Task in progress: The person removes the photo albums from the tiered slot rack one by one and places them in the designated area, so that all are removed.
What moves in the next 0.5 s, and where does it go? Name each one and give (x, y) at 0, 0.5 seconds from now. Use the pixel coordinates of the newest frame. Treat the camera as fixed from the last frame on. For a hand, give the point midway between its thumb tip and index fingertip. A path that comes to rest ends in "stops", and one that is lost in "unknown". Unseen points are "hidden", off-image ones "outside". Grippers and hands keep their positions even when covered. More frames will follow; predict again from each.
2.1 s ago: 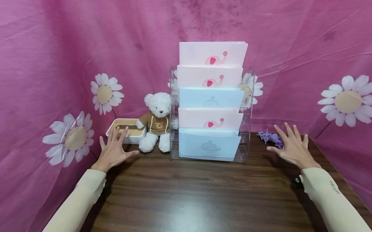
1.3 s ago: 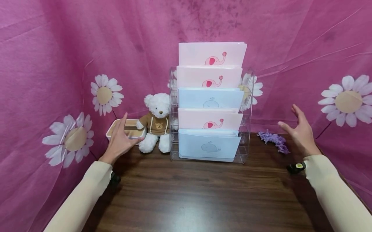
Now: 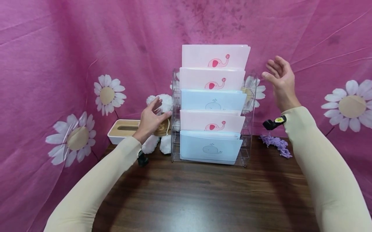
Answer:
right hand: (275, 63) (255, 48)

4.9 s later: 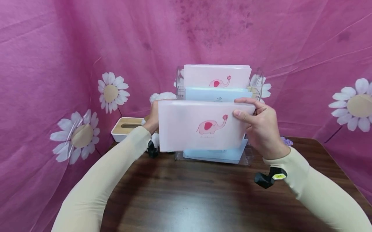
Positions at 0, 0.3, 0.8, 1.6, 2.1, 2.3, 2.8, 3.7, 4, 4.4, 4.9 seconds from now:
pink elephant photo albums: (204, 126) (196, 154) (191, 182) (184, 183) (181, 182) (181, 180) stops
right hand: (238, 106) (229, 132) (218, 160) (207, 165) (206, 166) (205, 167) (204, 165) (204, 151) (218, 126) (233, 92) (248, 52)

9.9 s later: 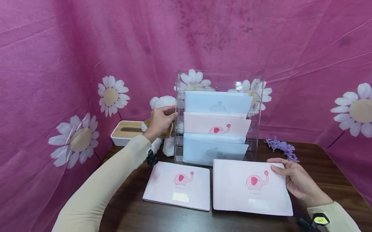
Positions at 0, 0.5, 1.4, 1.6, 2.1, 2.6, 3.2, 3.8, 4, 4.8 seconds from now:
pink elephant photo albums: (251, 186) (247, 188) (243, 189) stops

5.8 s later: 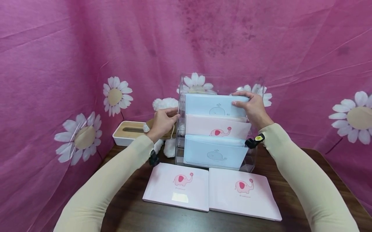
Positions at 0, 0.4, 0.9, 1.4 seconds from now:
blue whale photo albums: (217, 107) (219, 106) (226, 98) (246, 89)
right hand: (237, 97) (240, 95) (252, 83) (277, 73)

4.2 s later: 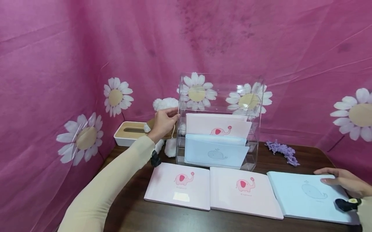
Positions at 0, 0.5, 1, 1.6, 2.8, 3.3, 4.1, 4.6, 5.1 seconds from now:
blue whale photo albums: (310, 196) (293, 196) stops
right hand: (324, 178) (325, 173) (333, 153) (338, 114) (240, 108) (235, 112) (233, 117) stops

